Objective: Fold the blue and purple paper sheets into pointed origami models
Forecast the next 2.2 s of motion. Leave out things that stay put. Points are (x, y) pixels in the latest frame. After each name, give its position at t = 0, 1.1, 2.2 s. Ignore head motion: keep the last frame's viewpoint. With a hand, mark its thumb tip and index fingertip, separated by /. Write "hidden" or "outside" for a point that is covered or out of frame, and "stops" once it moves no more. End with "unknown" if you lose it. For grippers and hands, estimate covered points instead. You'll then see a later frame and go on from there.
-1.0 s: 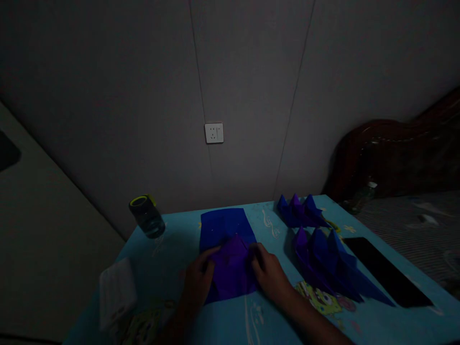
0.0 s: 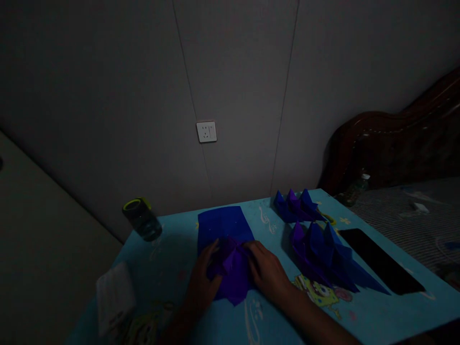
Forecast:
purple origami paper: (231, 269) (235, 290) (243, 298)
right hand: (251, 258)/(242, 250) (241, 266)/(236, 248) (238, 267)/(244, 256)

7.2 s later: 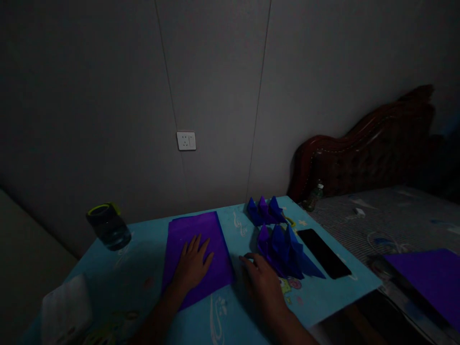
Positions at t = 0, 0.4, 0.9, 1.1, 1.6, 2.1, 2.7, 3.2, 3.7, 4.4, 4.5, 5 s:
purple origami paper: (198, 257) (193, 255) (175, 234) stops
purple origami paper: (265, 245) (255, 247) (195, 250) (199, 255) (203, 256) (204, 258) (209, 251) (215, 260) (213, 257) (205, 262) (206, 262) (202, 255)
left hand: (211, 254)/(209, 240) (215, 252)/(216, 236) (189, 252)/(184, 232) (192, 256)/(190, 234) (201, 264)/(197, 243) (200, 263)/(200, 246) (201, 254)/(208, 250) (206, 259)/(211, 267) unknown
right hand: (247, 268)/(240, 258) (260, 264)/(256, 263) (202, 251)/(199, 251) (205, 252)/(201, 242) (214, 257)/(205, 243) (220, 256)/(208, 243) (217, 246)/(222, 244) (220, 247)/(226, 243) (220, 250)/(222, 232) (210, 258)/(215, 231) (211, 258)/(215, 231) (220, 246)/(214, 237)

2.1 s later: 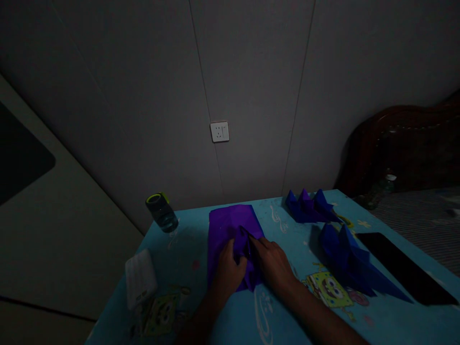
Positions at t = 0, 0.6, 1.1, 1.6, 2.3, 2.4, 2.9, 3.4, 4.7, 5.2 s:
purple origami paper: (244, 251) (250, 246) (256, 255) (254, 251) (246, 255) (247, 255) (242, 247) (243, 238) (235, 222) (231, 216)
left hand: (241, 255)/(239, 238) (242, 248)/(249, 244) (249, 254)/(253, 261) unknown
right hand: (261, 251)/(248, 236) (258, 241)/(263, 239) (260, 242)/(266, 239) (261, 245)/(261, 227) (252, 253)/(254, 225) (252, 252)/(254, 225) (261, 241)/(254, 231) (273, 225)/(269, 225) (290, 214)/(287, 215) (248, 257)/(241, 251)

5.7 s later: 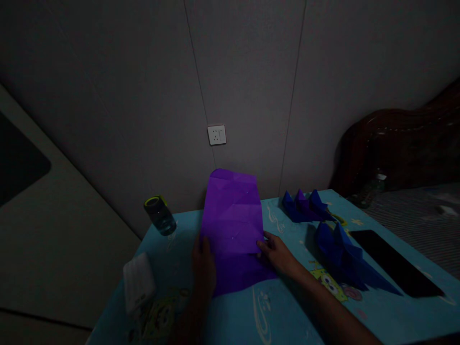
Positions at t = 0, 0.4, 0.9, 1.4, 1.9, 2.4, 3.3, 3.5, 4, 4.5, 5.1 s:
purple origami paper: (232, 225) (233, 250) (239, 250) stops
dark blue origami paper: (331, 250) (331, 250) (331, 250) (331, 250) (331, 250) (335, 255) (294, 257) (287, 255) (233, 238) (229, 246) (236, 244)
right hand: (253, 241)/(252, 239) (264, 260)/(263, 237) (346, 255)/(345, 245) (377, 256)/(385, 244) (376, 256)/(383, 239) (376, 255)/(385, 236) (314, 271)/(308, 242) (309, 271)/(300, 243) (251, 257)/(240, 233) (240, 251)/(235, 235) (242, 249)/(242, 231)

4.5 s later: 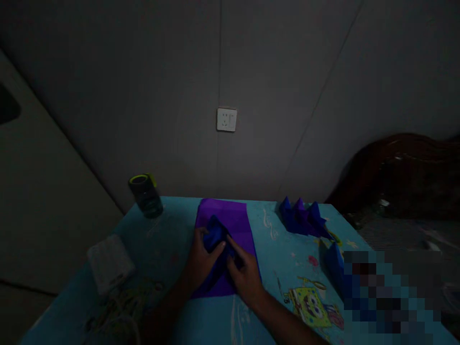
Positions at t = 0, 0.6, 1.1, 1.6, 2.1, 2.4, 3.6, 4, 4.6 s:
dark blue origami paper: (216, 245) (225, 245) (231, 243) (233, 242) (237, 234) (238, 230) hidden (215, 243) (227, 248)
left hand: (220, 242)/(208, 234) (213, 245)/(214, 238) (216, 243)/(219, 237) (211, 236)/(215, 234) (196, 227)/(198, 222) (192, 224)/(195, 219) unknown
right hand: (228, 256)/(226, 236) (231, 253)/(234, 233) (242, 245)/(241, 237) (254, 231)/(253, 234) (273, 222)/(269, 225) (280, 221)/(276, 222) (258, 261)/(248, 250) (249, 279)/(247, 289) unknown

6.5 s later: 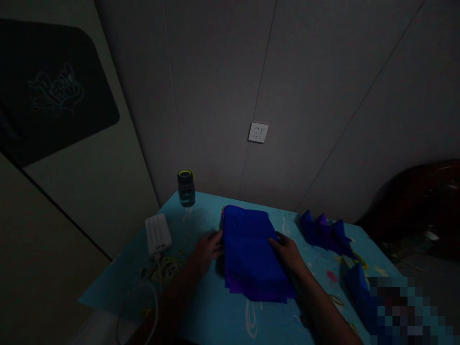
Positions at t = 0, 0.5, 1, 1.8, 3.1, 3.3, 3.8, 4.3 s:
dark blue origami paper: (252, 250) (258, 220) (248, 235) (247, 251) (234, 220) stops
lighter blue paper boat: (360, 293) (360, 293) (360, 293) (360, 293) (248, 245) (251, 251) stops
left hand: (224, 231)/(225, 234) (234, 219)/(230, 208) (233, 220)/(230, 216) (236, 237)/(234, 226) (241, 237)/(239, 225) (244, 242)/(244, 229) (245, 242)/(246, 232) (244, 249)/(245, 244)
right hand: (269, 237)/(270, 231) (284, 225)/(292, 209) (274, 227)/(273, 222) (311, 270)/(307, 256) (255, 247)/(249, 244) (255, 249)/(253, 239) (255, 250)/(256, 240) (250, 249)/(254, 236)

